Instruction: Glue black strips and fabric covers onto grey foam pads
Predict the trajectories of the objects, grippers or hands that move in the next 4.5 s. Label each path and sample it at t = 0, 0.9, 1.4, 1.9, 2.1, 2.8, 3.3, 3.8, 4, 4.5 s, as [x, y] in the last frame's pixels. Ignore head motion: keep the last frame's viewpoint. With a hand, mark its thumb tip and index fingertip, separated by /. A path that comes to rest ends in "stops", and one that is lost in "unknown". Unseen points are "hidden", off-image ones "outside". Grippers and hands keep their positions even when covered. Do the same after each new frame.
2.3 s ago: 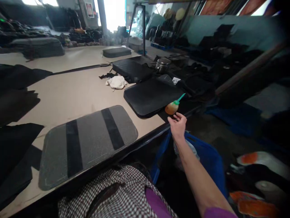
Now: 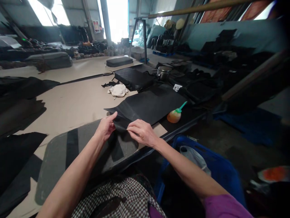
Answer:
black fabric cover with printed lettering: [143, 108] [133, 113] [141, 100] [149, 103] [152, 101] [150, 99] [145, 80] [146, 101] [145, 102] [135, 106]
left hand: [118, 112]/[118, 116] [118, 110]/[117, 110] [128, 96]/[124, 98] [128, 101]/[125, 102] [128, 101]/[125, 102] [122, 99]/[120, 102] [137, 110]/[137, 108] [122, 99]/[123, 104] [125, 102]/[121, 102] [120, 102]/[118, 101]
right hand: [129, 132]/[127, 132] [150, 103]/[155, 99] [153, 86]/[153, 82] [138, 167]/[136, 155] [130, 125]/[139, 125] [135, 102]/[143, 106] [153, 70]/[153, 78] [122, 113]/[123, 110] [127, 108]/[128, 109] [155, 98]/[159, 95]

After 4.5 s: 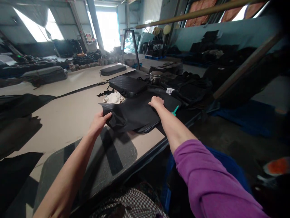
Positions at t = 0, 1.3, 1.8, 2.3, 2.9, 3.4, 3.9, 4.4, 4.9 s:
black fabric cover with printed lettering: [131, 113] [86, 167] [86, 166] [88, 165] [96, 162] [96, 161] [94, 162] [92, 162] [95, 161]
left hand: [114, 113]/[113, 112] [48, 180]/[41, 179] unknown
right hand: [150, 104]/[153, 100] [122, 140]/[128, 138] [122, 139]/[128, 139] [122, 139]/[127, 139] [122, 141]/[128, 138] [122, 141]/[128, 138] [122, 140]/[127, 137] [123, 143]/[117, 144] [124, 142]/[119, 143]

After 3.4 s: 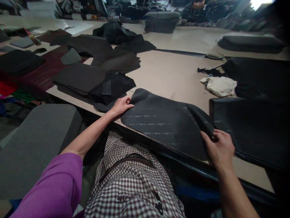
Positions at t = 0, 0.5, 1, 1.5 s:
left hand: [133, 106]/[130, 103] [133, 107]/[131, 102] [131, 109]/[136, 107] [154, 109]/[157, 98]
right hand: [202, 132]/[209, 136] [203, 132]/[209, 134] [203, 135]/[194, 129] [206, 135]/[197, 131]

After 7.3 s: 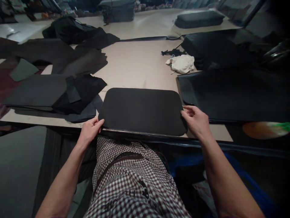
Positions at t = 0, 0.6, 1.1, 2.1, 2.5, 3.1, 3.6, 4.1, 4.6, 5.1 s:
dark rounded foam sheet: [143, 111] [142, 111] [141, 99] [141, 97] [141, 97] [141, 97] [141, 97] [141, 96] [141, 106] [144, 107]
left hand: [104, 121]/[99, 129] [104, 120]/[99, 129] [107, 109]/[105, 109] [129, 133]/[132, 131] [127, 134]/[130, 132] [139, 140]/[144, 128] [126, 114]/[127, 105] [122, 107]/[127, 105] [124, 120]/[129, 115] [125, 127]/[127, 122]

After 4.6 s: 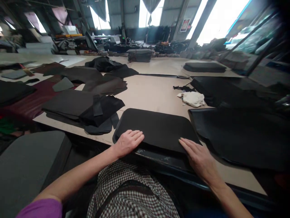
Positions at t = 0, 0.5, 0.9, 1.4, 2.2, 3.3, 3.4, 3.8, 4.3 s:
black strip: [97, 107] [97, 107] [97, 107] [97, 107] [97, 107] [106, 102] [112, 100] [127, 97] [130, 101]
left hand: [139, 140]/[144, 137] [138, 148]/[140, 143] [85, 117]/[85, 112] [70, 117]/[70, 119] [74, 109]/[71, 115] [107, 93]/[106, 88] [113, 90]/[111, 86] [127, 92]/[126, 88] [91, 95]/[88, 92]

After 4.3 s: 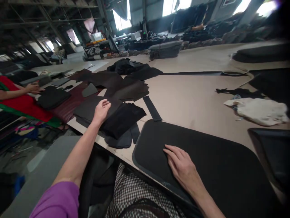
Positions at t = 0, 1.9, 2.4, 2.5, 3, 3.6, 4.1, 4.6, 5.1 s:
stack of dark foam sheets: [91, 110] [97, 110] [96, 110] [96, 111] [95, 110] [99, 105] [104, 113] [103, 116] [105, 116]
left hand: [111, 105]/[109, 101] [91, 122]/[95, 122] [91, 113]/[94, 117] [89, 111]/[94, 114] [101, 114]/[100, 114] [95, 102]/[94, 101] [110, 114]/[109, 114] [112, 123]/[111, 123] [79, 123]/[76, 122]

